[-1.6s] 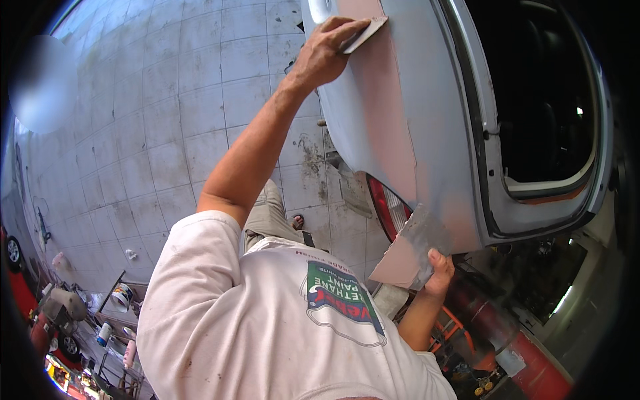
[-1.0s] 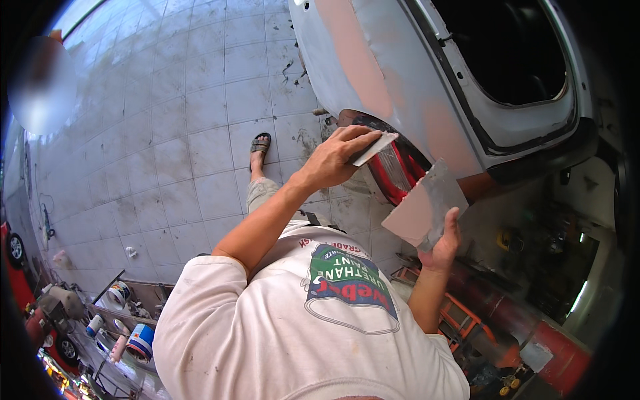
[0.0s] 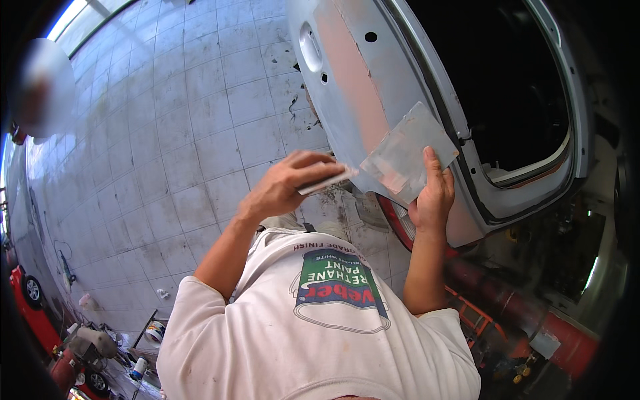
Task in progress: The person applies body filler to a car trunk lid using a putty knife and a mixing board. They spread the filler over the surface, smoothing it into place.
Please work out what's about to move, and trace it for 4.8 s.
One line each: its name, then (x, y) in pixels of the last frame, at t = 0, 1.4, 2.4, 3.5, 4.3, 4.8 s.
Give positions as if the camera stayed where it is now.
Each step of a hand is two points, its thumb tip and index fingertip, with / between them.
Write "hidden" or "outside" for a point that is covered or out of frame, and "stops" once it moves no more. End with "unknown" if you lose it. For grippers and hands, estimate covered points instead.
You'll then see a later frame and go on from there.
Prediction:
metal putty spreader with dark grip: (327, 180) (328, 10) (356, 60) (309, 36) (368, 98) (404, 206)
metal mixing board with pink filler: (409, 156) (396, 266) (401, 272) (401, 270) (404, 274) (411, 283)
left hand: (325, 195)/(345, 172) (323, 21)/(329, 7) (345, 72)/(352, 53) (313, 47)/(312, 33) (355, 108)/(363, 86) (397, 213)/(405, 196)
right hand: (425, 150)/(411, 141) (389, 259)/(399, 266) (396, 278)/(403, 280) (395, 281)/(400, 283) (400, 276)/(407, 276) (408, 286)/(414, 286)

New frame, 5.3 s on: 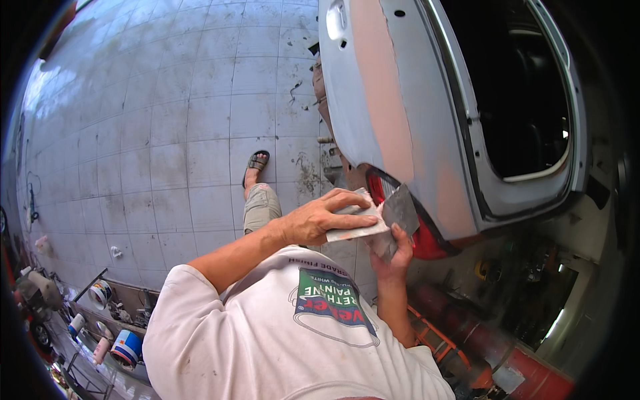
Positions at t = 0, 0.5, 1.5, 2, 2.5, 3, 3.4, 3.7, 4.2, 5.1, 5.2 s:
metal putty spreader with dark grip: (358, 220) outside (373, 120) (373, 202) (321, 71) (340, 83) (358, 96) (366, 160) (343, 216) outside outside
metal mixing board with pink filler: (396, 220) (395, 190) (407, 259) (406, 250) (404, 196) (393, 226) (405, 242) (409, 256) (425, 242) (426, 235) (428, 237)
left hand: (347, 240)/(375, 221) outside (360, 128)/(376, 110) (365, 220)/(384, 190) (322, 78)/(330, 66) outside (352, 99)/(360, 85) (356, 167)/(368, 152) (343, 223)/(359, 204) outside outside
right hand: (400, 228)/(389, 214) (400, 195)/(398, 177) (412, 268)/(406, 244) (412, 253)/(406, 238) (409, 206)/(408, 185) (395, 231)/(397, 218) (409, 250)/(407, 231) (414, 262)/(412, 243) (431, 252)/(426, 228) (432, 246)/(434, 231) (431, 249)/(435, 231)

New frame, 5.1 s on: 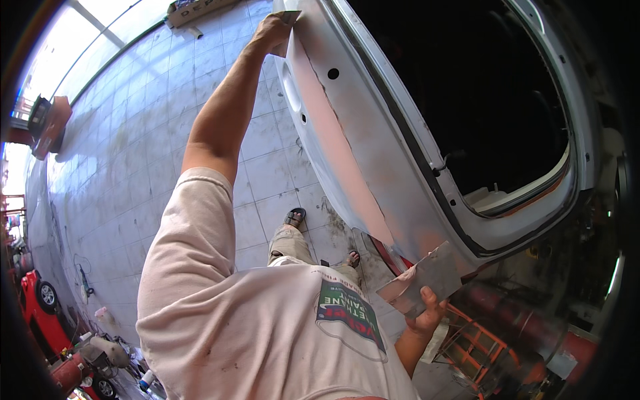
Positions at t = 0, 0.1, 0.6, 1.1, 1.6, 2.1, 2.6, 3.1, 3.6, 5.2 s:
metal putty spreader with dark grip: (286, 22) (291, 28) (358, 149) (399, 277) (324, 219) (273, 26) (323, 82) (391, 229) (407, 312) (391, 340)
metal mixing board with pink filler: (421, 281) (424, 281) (462, 292) (450, 285) (454, 281) (461, 286) (472, 281) (480, 285) (465, 296) (428, 315)
left hand: (296, 23)/(294, 17) (305, 28)/(301, 23) (362, 152)/(367, 137) (402, 284)/(410, 264) (324, 232)/(338, 211) (276, 36)/(283, 22) (310, 93)/(324, 73) (387, 240)/(392, 220) (392, 322)/(414, 308) (387, 347)/(406, 349)
right hand: (426, 291)/(430, 273) (426, 294)/(432, 273) (465, 299)/(468, 271) (456, 288)/(451, 271) (464, 287)/(451, 267) (466, 299)/(459, 274) (480, 290)/(471, 267) (488, 290)/(477, 269) (469, 304)/(466, 284) (429, 327)/(431, 307)

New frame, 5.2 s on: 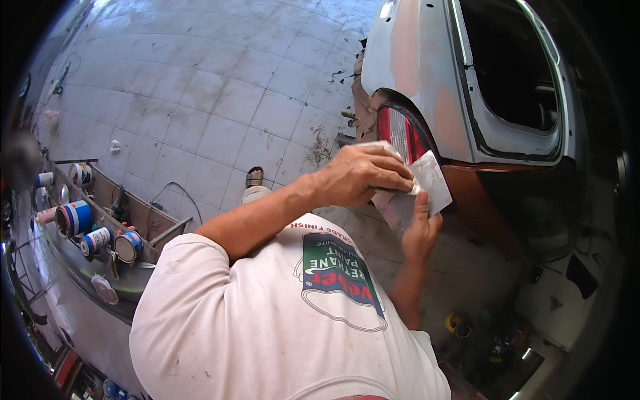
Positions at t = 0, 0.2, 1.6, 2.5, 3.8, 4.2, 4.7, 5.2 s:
metal putty spreader with dark grip: (388, 165) (356, 186) (335, 109) (377, 98) (363, 92) (366, 97) (376, 98) (378, 69)
metal mixing board with pink filler: (418, 192) (408, 190) (526, 86) (526, 86) (525, 86) (526, 83) (525, 82) (525, 78)
left hand: (371, 186)/(401, 188) (333, 192)/(360, 200) (329, 120)/(337, 111) (370, 103)/(381, 86) (361, 97)/(370, 80) (361, 99)/(370, 84) (369, 103)/(380, 88) (368, 76)/(377, 64)
right hand: (419, 199)/(418, 193) (425, 188)/(422, 188) (518, 79)/(521, 100) (516, 84)/(522, 99) (515, 87)/(514, 105) (516, 87)/(513, 102) stops

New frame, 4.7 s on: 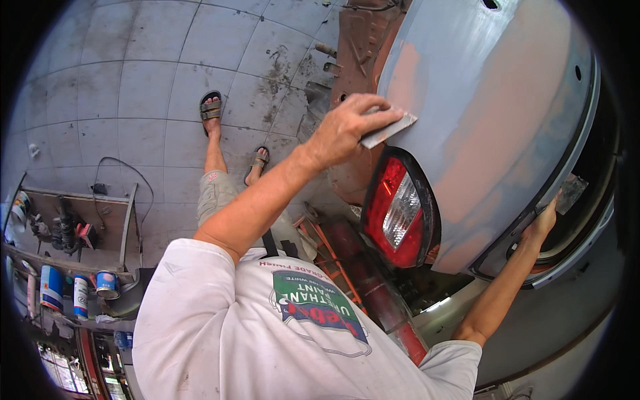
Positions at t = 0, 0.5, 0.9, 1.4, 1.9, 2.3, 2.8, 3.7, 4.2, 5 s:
metal putty spreader with dark grip: (389, 128) (409, 59) (388, 50) (392, 156) (273, 56) outside outside (440, 0) outside outside
metal mixing board with pink filler: (569, 193) (573, 189) (565, 187) (568, 186) (569, 177) (581, 147) (581, 161) (587, 178) stops
left hand: (373, 126)/(402, 113) (386, 63)/(412, 51) (382, 63)/(411, 51) (377, 158)/(405, 145) (275, 60)/(284, 41) outside outside (430, 3)/outside outside outside
right hand: (558, 189)/(543, 181) (561, 186)/(546, 177) (556, 185)/(542, 178) (556, 181)/(542, 175) (566, 176)/(553, 161) (576, 139)/(556, 135) (573, 156)/(555, 154) (573, 174)/(559, 172) stops

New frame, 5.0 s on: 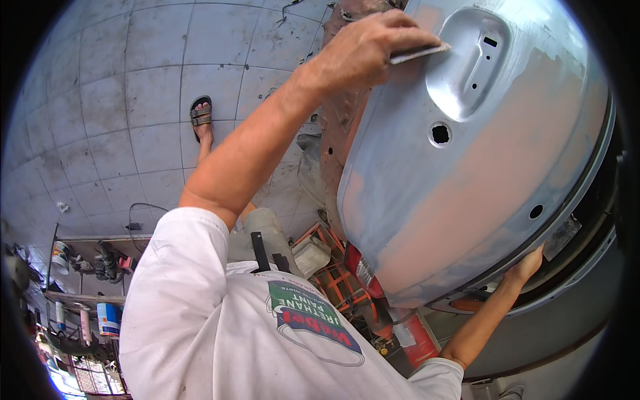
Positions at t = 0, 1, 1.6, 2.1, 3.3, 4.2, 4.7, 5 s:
metal putty spreader with dark grip: (418, 52) (385, 161) (398, 93) (358, 130) outside outside (403, 89) (381, 135)
left hand: (396, 51)/(437, 44) (382, 168)/(408, 151) (381, 83)/(421, 79) (346, 136)/(376, 115) outside outside (397, 97)/(429, 89) (377, 149)/(404, 137)

